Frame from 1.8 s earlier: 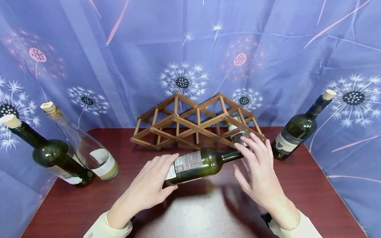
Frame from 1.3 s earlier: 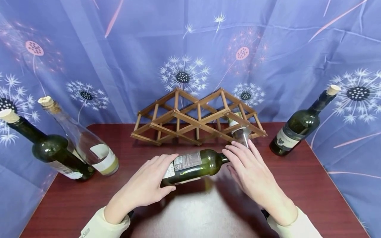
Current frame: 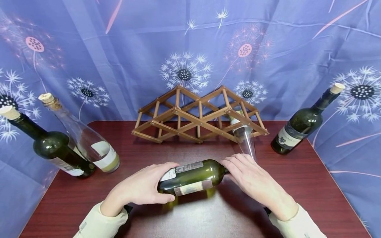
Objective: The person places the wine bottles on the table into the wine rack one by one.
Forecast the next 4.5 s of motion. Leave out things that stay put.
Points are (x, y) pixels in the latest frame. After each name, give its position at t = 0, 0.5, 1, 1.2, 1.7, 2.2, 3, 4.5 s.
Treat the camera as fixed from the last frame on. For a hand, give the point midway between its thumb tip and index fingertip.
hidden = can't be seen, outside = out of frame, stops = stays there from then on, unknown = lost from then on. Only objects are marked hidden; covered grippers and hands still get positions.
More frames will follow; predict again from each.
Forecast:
green wine bottle with cream and brown label: (200, 175) (201, 176) (204, 176) (207, 174) (216, 169) (226, 161) (244, 154) (255, 146)
left hand: (180, 182) (180, 180) (181, 179) (180, 176) (176, 170) (172, 168) (167, 168) (162, 171)
right hand: (225, 170) (227, 172) (233, 173) (236, 171) (245, 169) (255, 168) (270, 169) (278, 166)

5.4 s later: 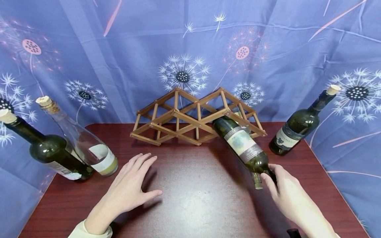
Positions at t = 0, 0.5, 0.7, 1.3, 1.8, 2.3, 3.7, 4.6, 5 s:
green wine bottle with cream and brown label: (246, 147) (239, 148) (238, 146) (232, 140) (229, 134) (226, 130) (223, 125) stops
right hand: (266, 171) (258, 171) (255, 174) (246, 169) (239, 162) (233, 156) (228, 144) stops

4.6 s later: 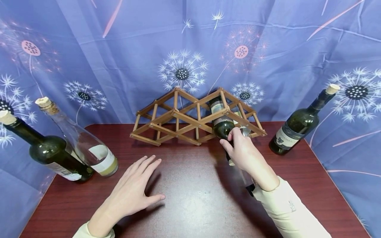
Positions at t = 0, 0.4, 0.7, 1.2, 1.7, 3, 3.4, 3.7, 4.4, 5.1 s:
right hand: (228, 141) (227, 141) (229, 141) (239, 140) (260, 138) (292, 142) (298, 140) (300, 138) (299, 133) (296, 133)

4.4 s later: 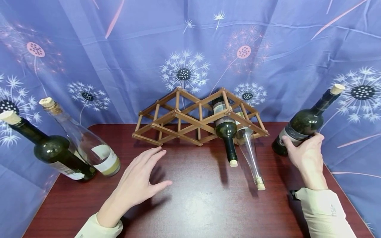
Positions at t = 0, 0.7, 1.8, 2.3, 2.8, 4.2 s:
dark green wine bottle with white and slate label: (305, 124) (305, 124) (303, 120) (298, 118) (289, 117) (264, 124)
left hand: (170, 167) (171, 168) (167, 165) (166, 163) (165, 162) (163, 153)
right hand: (302, 134) (299, 134) (300, 131) (297, 129) (293, 128) (278, 128)

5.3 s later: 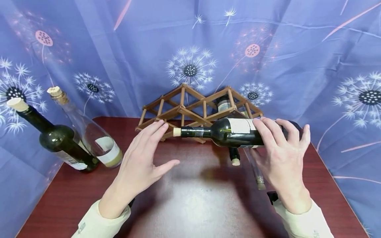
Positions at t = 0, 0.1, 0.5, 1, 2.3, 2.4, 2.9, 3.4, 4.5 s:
dark green wine bottle with white and slate label: (239, 133) (237, 134) (226, 141) (217, 148) (208, 150) (206, 149) (198, 148) (192, 148) (180, 154)
left hand: (175, 145) (176, 145) (181, 149) (187, 154) (179, 153) (178, 153) (170, 154) (164, 157) (156, 170)
right hand: (254, 132) (252, 133) (242, 139) (235, 147) (230, 149) (231, 148) (235, 145) (240, 143) (274, 139)

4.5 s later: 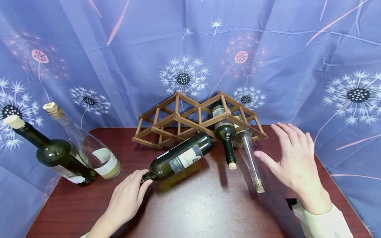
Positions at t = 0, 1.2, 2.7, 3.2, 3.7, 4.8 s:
dark green wine bottle with white and slate label: (177, 160) (180, 165) (193, 168) (195, 166) (197, 162) (200, 154)
left hand: (153, 177) (165, 189) (188, 198) (194, 197) (198, 190) (204, 179)
right hand: (266, 141) (274, 138) unknown

